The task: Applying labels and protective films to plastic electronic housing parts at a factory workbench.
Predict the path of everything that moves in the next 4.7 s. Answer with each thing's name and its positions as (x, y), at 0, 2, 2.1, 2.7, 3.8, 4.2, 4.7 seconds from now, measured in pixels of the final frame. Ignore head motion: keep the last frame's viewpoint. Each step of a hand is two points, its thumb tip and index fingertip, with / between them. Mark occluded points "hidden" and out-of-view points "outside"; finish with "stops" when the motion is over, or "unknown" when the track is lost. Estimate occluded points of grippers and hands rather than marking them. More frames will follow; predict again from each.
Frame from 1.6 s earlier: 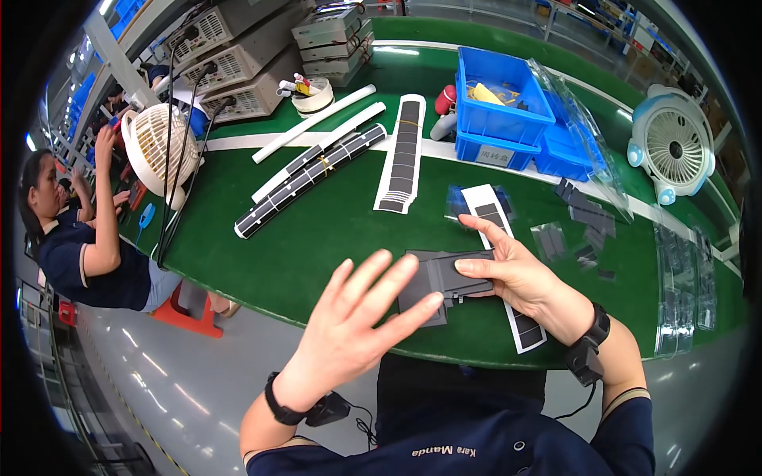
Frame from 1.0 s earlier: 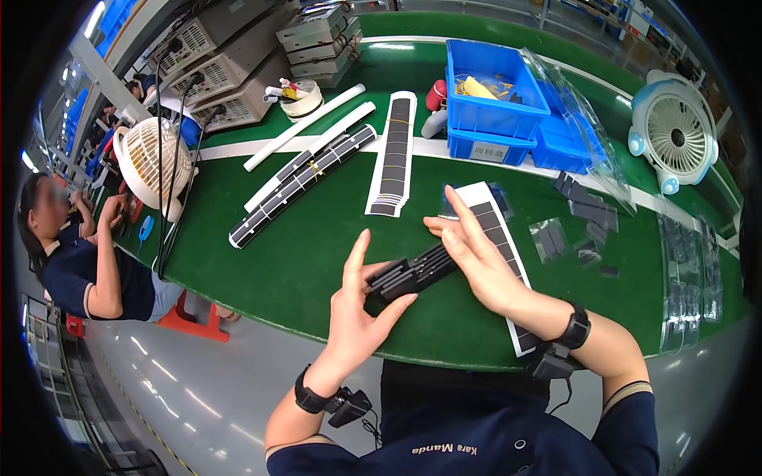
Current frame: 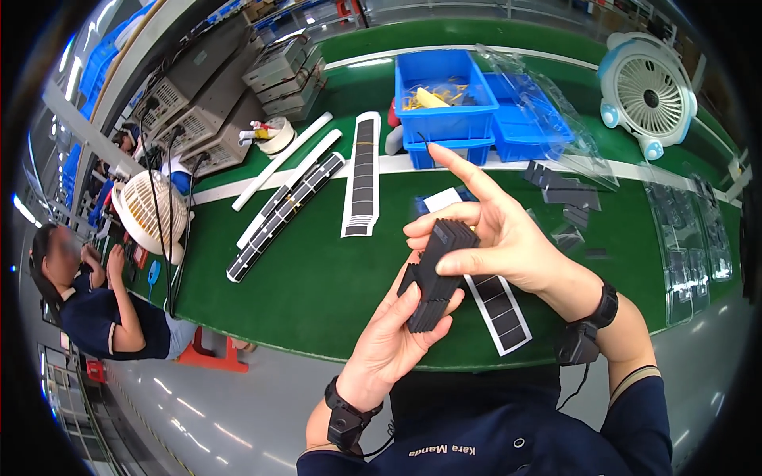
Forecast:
stack of black plastic housings: (437, 274) (338, 275) stops
clear plastic tray: (679, 250) (679, 250) (679, 250) (683, 247) (554, 116) (547, 116) (554, 125)
left hand: (408, 286)/(422, 252) (283, 316)/(295, 270) (286, 317)/(292, 269) (328, 307)/(328, 258) (316, 328)/(313, 289) (326, 319)/(324, 283) (351, 303)/(356, 266)
right hand: (441, 272)/(433, 151) (660, 310)/(700, 278) (659, 310)/(698, 279) (674, 308)/(704, 282) (575, 155)/(604, 136) (613, 186)/(649, 139) (660, 220)/(684, 192)

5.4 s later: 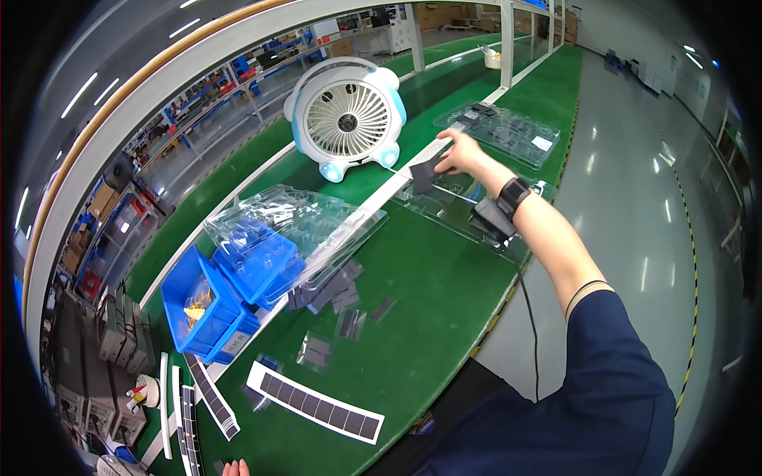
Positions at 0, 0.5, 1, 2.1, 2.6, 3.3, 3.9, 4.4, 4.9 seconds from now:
black L-shaped plastic housing: (429, 170) (454, 160) (452, 156) (461, 137) (435, 265) (436, 265) (436, 265) (436, 265) hidden
black L-shaped plastic housing: (452, 166) (452, 166) (448, 162) (459, 143) (435, 269) (436, 269) (436, 269) (436, 269) hidden
black L-shaped plastic housing: (514, 191) (514, 191) (514, 191) (514, 191) (514, 191) (508, 188) (499, 218) (495, 217) (432, 261)
black L-shaped plastic housing: (497, 223) (497, 223) (497, 223) (497, 223) (497, 223) (497, 223) (497, 223) (495, 221) (431, 265)
left hand: outside/(244, 465) outside/(248, 465) outside/(250, 473) (337, 439)/(350, 412) (339, 442)/(353, 419) stops
right hand: (438, 173)/(437, 140) (461, 161)/(471, 138) (465, 146)/(466, 139) (475, 144)/(474, 131) (449, 271)/(455, 230) (518, 195)/(513, 162) (504, 221)/(504, 187) (506, 226)/(505, 192) (449, 252)/(446, 223)

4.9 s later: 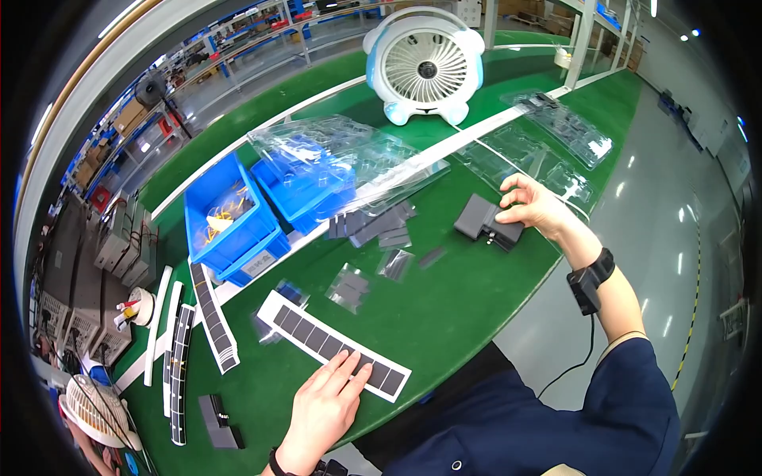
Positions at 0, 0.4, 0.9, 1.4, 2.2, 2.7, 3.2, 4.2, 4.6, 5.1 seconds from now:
white strip of black labels: (332, 347) (332, 347) (332, 347) (331, 345) (360, 357) (366, 360) (363, 361) (307, 338) stops
thin black adhesive label: hidden hidden hidden hidden hidden hidden hidden (310, 303) (329, 313) (312, 323)
left hand: (353, 390)/(366, 370) (334, 367)/(320, 335) (290, 329)/(245, 299) (290, 312)/(265, 279) (315, 323)/(310, 328) (323, 327)/(313, 339) (319, 324)/(312, 333) (296, 323)/(274, 307) (328, 338)/(321, 334) (316, 332)/(315, 322)
right hand: (503, 217)/(504, 189) (496, 220)/(497, 187) (372, 279)/(368, 273) (336, 307)/(321, 262) (336, 327)/(309, 279) (340, 332)/(315, 299) (343, 342)/(322, 328) (341, 303)/(332, 249) (339, 297)/(335, 241) (339, 297)/(338, 254)

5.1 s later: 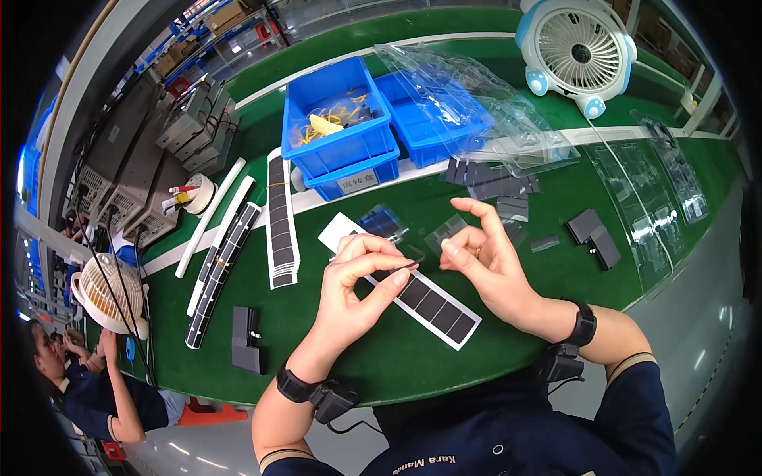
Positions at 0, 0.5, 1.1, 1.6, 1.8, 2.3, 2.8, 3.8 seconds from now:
white strip of black labels: (402, 283) (402, 283) (403, 280) (385, 272) (309, 246) (294, 234) stops
left hand: (406, 278)/(408, 266) (425, 308)/(420, 303) (349, 235)/(338, 219) (335, 233)/(298, 195) (245, 220)/(232, 181) (325, 177)/(318, 167) (425, 247)/(417, 246) (554, 242)/(582, 210)
right hand: (447, 249)/(457, 201) (451, 250)/(458, 204) (439, 289)/(445, 204) (444, 278)/(456, 198) (450, 274)/(447, 219) (453, 235)/(435, 232) (457, 228)/(451, 190) (414, 273)/(408, 265)

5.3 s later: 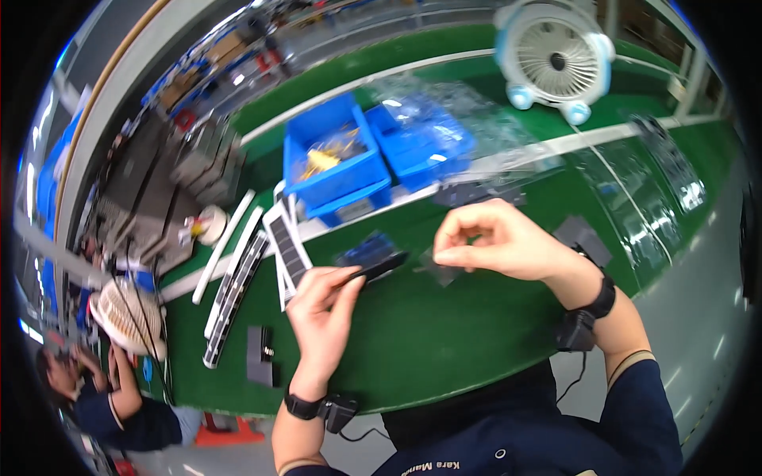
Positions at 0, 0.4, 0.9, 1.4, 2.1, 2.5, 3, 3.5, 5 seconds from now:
black L-shaped plastic housing: (379, 268) (397, 309) (403, 323) (404, 327) (406, 330) (405, 332) (401, 304) (403, 303) (397, 330)
left hand: (356, 281)/(354, 270) (394, 320)/(380, 299) (401, 329)/(387, 322) (400, 332)/(385, 329) (405, 340)/(402, 338) (405, 343)/(394, 345) (393, 336)/(390, 339) (391, 333)/(381, 338) (398, 336)/(375, 344)
right hand: (441, 261)/(442, 259) (413, 318)/(417, 315) (419, 326)/(421, 322) (424, 329)/(428, 328) (424, 333)/(425, 331) (422, 332)/(426, 331) (424, 317)/(415, 298) (421, 318)/(422, 305) (412, 335)/(411, 333)

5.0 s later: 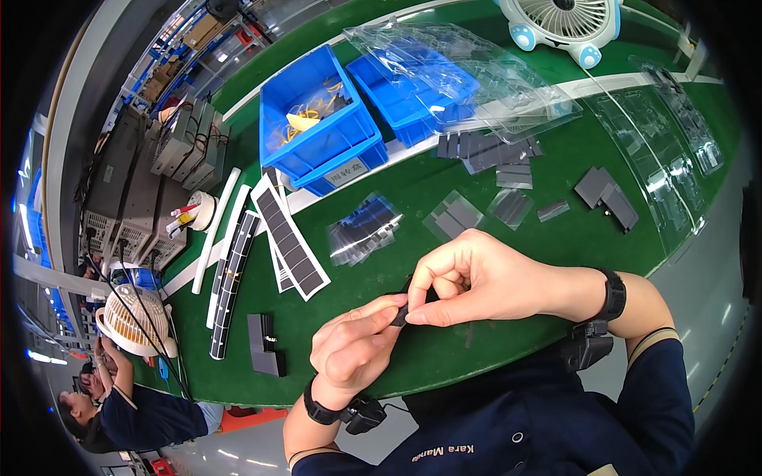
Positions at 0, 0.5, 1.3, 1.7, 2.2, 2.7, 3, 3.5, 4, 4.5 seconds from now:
black L-shaped plastic housing: (401, 314) (402, 314) (409, 280) (390, 272) (397, 273) (398, 276) (401, 272) (393, 279) (394, 288) (396, 286)
left hand: (405, 317)/(377, 333) (404, 319)/(381, 334) (405, 322)/(404, 324) (383, 311)/(384, 316) (389, 311)/(389, 316) unknown
right hand: (418, 320)/(417, 317) (418, 321)/(417, 317) (418, 320)/(420, 316) (421, 312)/(403, 272) (424, 292)/(424, 286) (424, 294)/(427, 289) (420, 281)/(433, 261) (423, 279)/(431, 288) (421, 283)/(468, 297) (425, 276)/(465, 294)

